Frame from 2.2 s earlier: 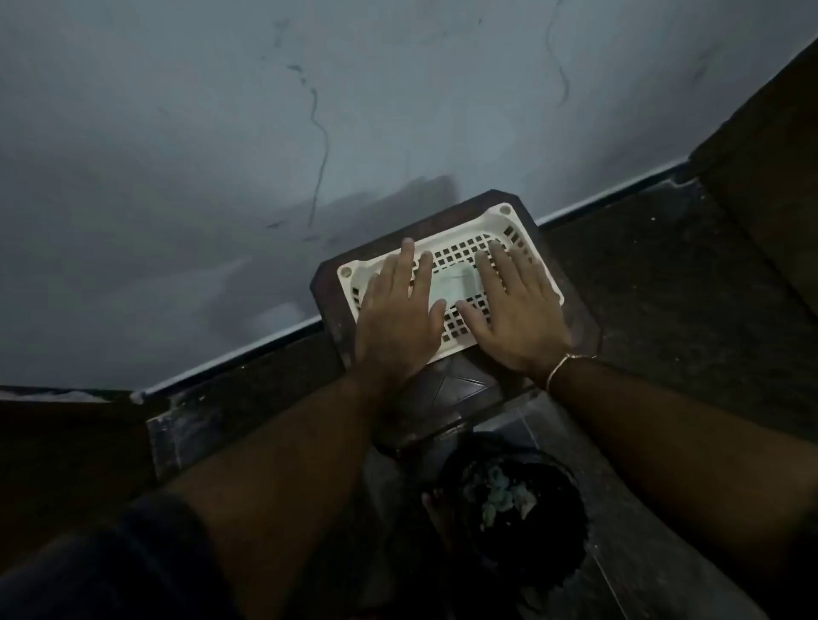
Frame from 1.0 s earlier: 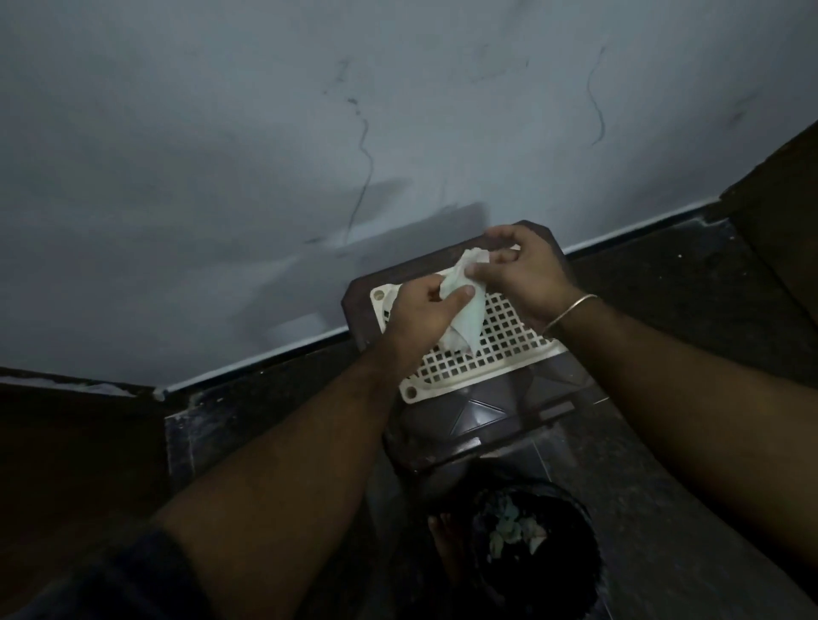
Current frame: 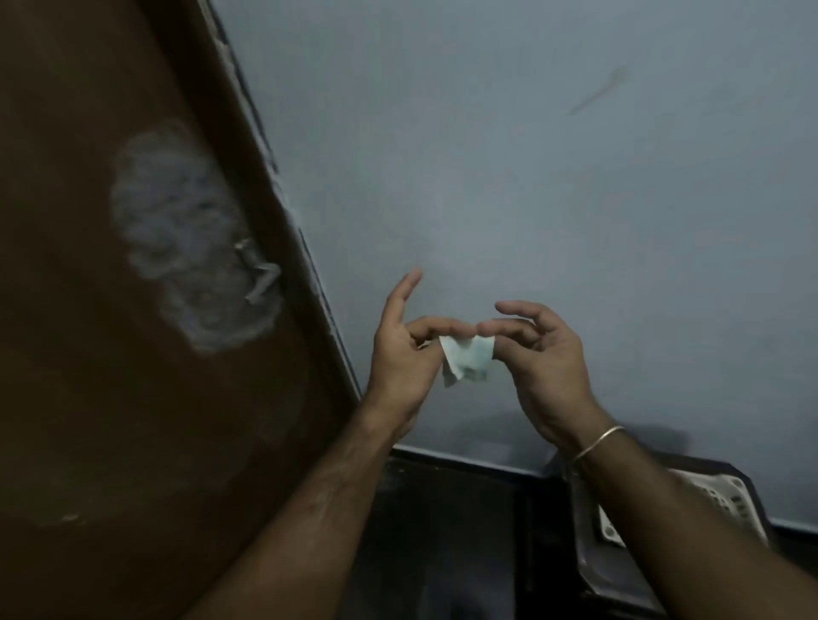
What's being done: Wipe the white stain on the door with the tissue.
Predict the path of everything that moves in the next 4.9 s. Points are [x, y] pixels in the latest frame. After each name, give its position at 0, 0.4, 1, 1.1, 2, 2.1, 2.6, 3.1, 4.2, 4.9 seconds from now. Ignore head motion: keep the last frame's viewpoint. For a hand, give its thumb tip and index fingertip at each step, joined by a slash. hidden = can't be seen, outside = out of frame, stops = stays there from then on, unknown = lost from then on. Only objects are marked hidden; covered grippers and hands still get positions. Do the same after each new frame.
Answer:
white tissue: [468, 357] [338, 309] [231, 243] [231, 242] [188, 127] [180, 109] [142, 125] [143, 105] [104, 140] [99, 187]
left hand: [463, 333]/[424, 274] [312, 301]/[321, 293] [217, 229]/[214, 205] [202, 212]/[202, 195] [117, 140]/[105, 96] [114, 140]/[105, 96] [108, 137]/[103, 93] [97, 141]/[92, 100] [82, 159]/[77, 113] [85, 174]/[75, 129]
right hand: [488, 343]/[496, 310] [362, 286]/[344, 281] [232, 243]/[225, 238] [231, 241]/[228, 239] [185, 138]/[184, 126] [179, 125]/[176, 108] [158, 145]/[144, 133] [157, 118]/[143, 112] [110, 155]/[95, 150] [114, 197]/[99, 191]

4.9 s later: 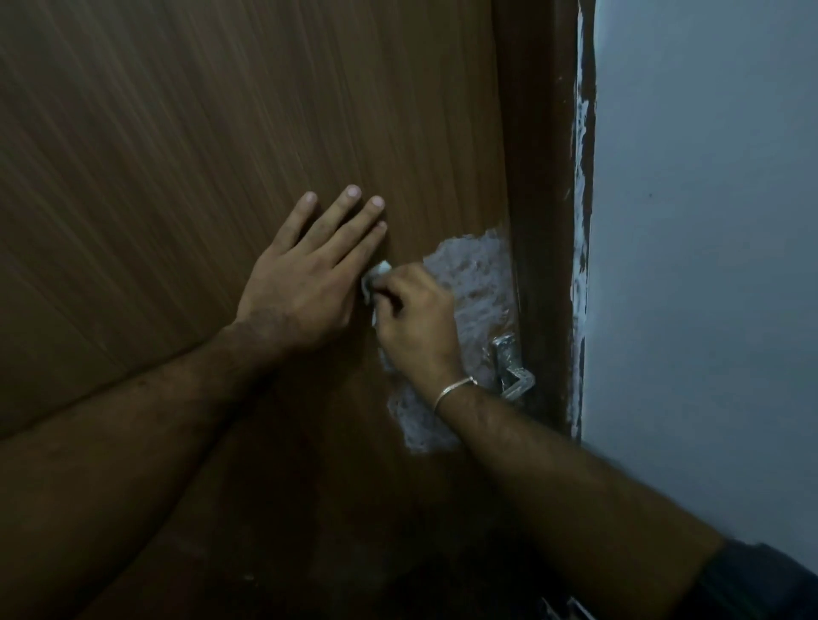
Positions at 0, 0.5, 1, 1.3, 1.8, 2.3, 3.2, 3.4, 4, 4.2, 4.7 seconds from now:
white tissue: [374, 280] [444, 231] [360, 325] [354, 354] [373, 352] [382, 323] [387, 362] [380, 389] [403, 400] [383, 398] [388, 427]
left hand: [362, 273]/[373, 218] [348, 285]/[371, 224] [355, 294]/[361, 234] [342, 289]/[358, 233] [354, 293]/[370, 247] [358, 294]/[372, 247] [364, 331]/[378, 281] [364, 340]/[377, 290] [366, 349]/[378, 299] stops
right hand: [383, 292]/[373, 284] [449, 232]/[452, 219] [364, 355]/[358, 333] [363, 381]/[352, 362] [384, 361]/[376, 355] [389, 326]/[384, 318] [397, 361]/[391, 353] [390, 390]/[383, 384] [409, 401]/[403, 394] [393, 401]/[387, 393] [394, 427]/[390, 419]

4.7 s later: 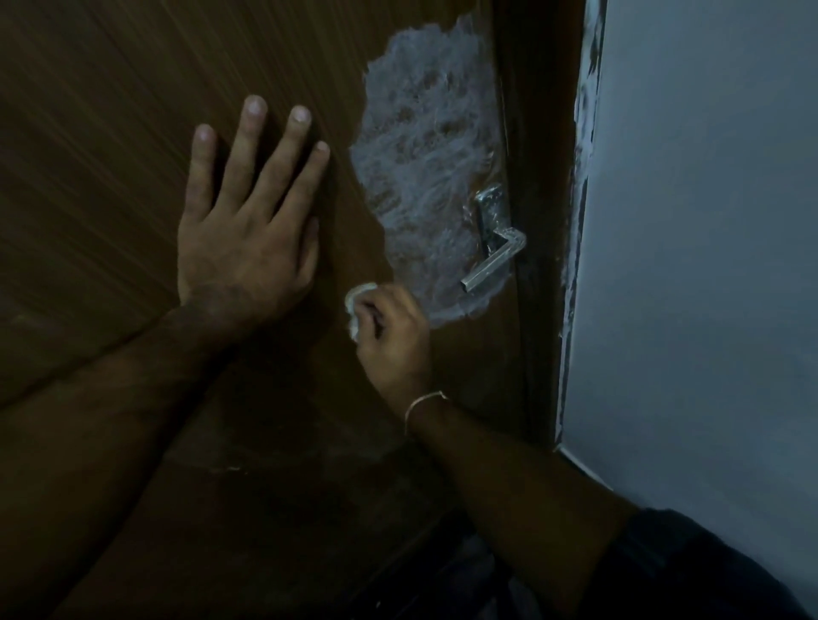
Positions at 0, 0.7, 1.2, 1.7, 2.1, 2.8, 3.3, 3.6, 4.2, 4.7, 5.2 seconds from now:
white tissue: [357, 307] [404, 353] [408, 352] [408, 355] [395, 349] [418, 296] [381, 275] [394, 287] [437, 355] [435, 345] [438, 303]
left hand: [313, 212]/[310, 134] [322, 257]/[329, 188] [397, 344]/[399, 329] [382, 342]/[375, 323] [377, 319]/[370, 300] [407, 307]/[405, 288] [334, 281]/[341, 259] [327, 266]/[343, 241] [438, 357]/[424, 301] [425, 325]/[426, 319] [378, 330]/[392, 278]
right hand: [364, 306]/[358, 298] [410, 344]/[412, 333] [424, 335]/[407, 327] [440, 327]/[450, 316] [430, 373]/[405, 341] [430, 294]/[419, 289] [450, 331]/[444, 318] [477, 271]/[471, 266] [441, 364]/[435, 306] [437, 339]/[435, 326] [427, 314]/[430, 304]

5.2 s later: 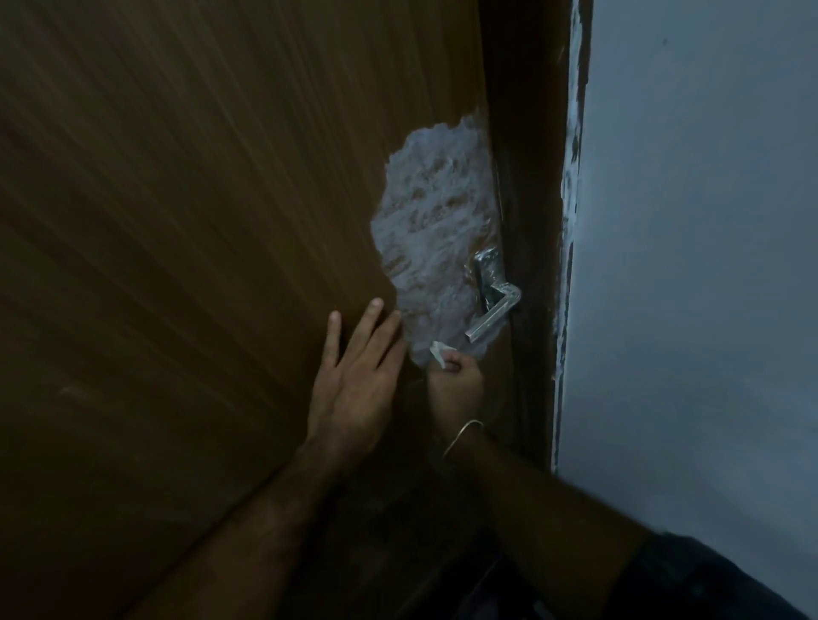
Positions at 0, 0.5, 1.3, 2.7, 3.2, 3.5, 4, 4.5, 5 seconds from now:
white tissue: [442, 354] [416, 367] [415, 380] [495, 337] [490, 338] [483, 336] [437, 355] [411, 360] [395, 318]
left hand: [391, 383]/[403, 333] [368, 381]/[383, 315] [360, 385]/[382, 315] [362, 371]/[381, 312] [368, 380]/[383, 314] [369, 381]/[385, 314] [364, 383]/[380, 315] [362, 378]/[367, 312] [369, 371]/[371, 309]
right hand: [433, 364]/[435, 355] [424, 363]/[426, 357] [425, 372]/[422, 368] [501, 332]/[500, 331] [497, 335]/[495, 328] [493, 336]/[490, 326] [439, 354]/[439, 345] [413, 356]/[416, 346] [400, 318]/[396, 306]

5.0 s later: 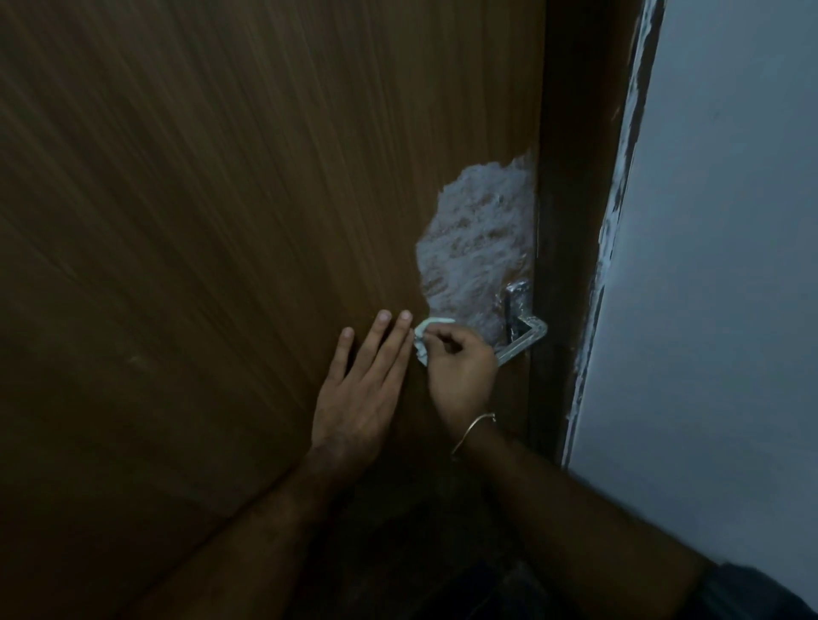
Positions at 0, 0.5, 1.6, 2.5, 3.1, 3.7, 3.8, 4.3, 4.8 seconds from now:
white tissue: [424, 336] [424, 340] [416, 273] [470, 155] [528, 162] [516, 184] [490, 182] [505, 177] [526, 228]
left hand: [394, 383]/[404, 324] [393, 356]/[396, 281] [397, 327]/[387, 248] [419, 283]/[411, 184] [410, 284]/[408, 183] stops
right hand: [429, 337]/[427, 325] [426, 339]/[423, 327] [421, 277]/[414, 265] [482, 158]/[475, 149] [514, 187]/[524, 158] [527, 197]/[519, 181] [502, 201]/[490, 186] [516, 193]/[504, 179] [531, 241]/[521, 229]

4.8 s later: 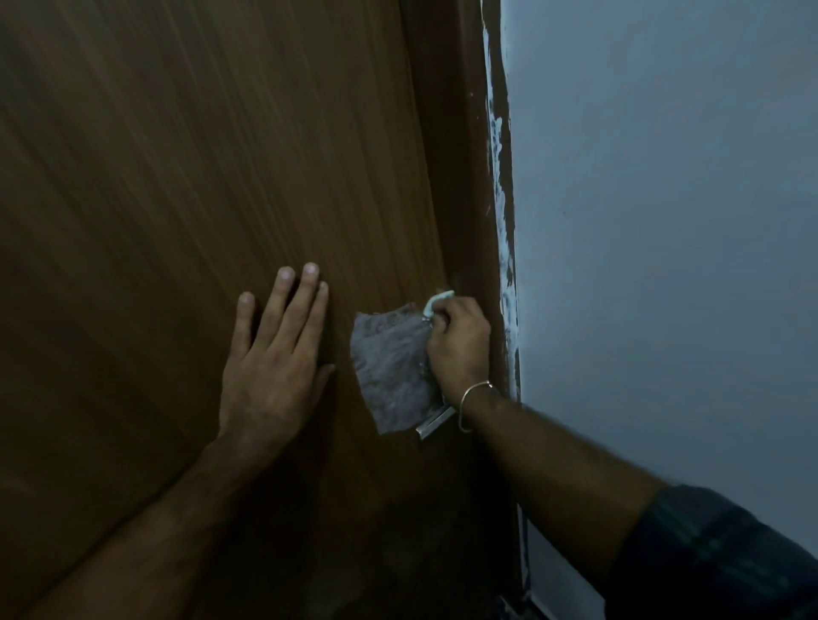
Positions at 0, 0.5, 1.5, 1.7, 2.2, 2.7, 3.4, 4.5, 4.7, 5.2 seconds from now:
white tissue: [436, 303] [424, 282] [316, 378] [361, 423] [383, 440] [416, 446] [393, 448] [398, 470] [399, 472] [390, 458]
left hand: [323, 367]/[310, 282] [324, 366]/[312, 282] [316, 402]/[310, 330] [310, 434]/[308, 389] [385, 429]/[377, 416] [404, 441]/[398, 415] [372, 428]/[389, 431] [390, 452]/[391, 441] [394, 459]/[391, 446] [374, 432]/[387, 440]
right hand: [441, 315]/[432, 304] [431, 300]/[425, 286] [329, 392]/[314, 388] [358, 422]/[361, 404] [397, 440]/[392, 424] [433, 423]/[432, 411] [385, 488]/[400, 436] [405, 454]/[405, 430] [404, 458]/[403, 440] [410, 429]/[396, 426]

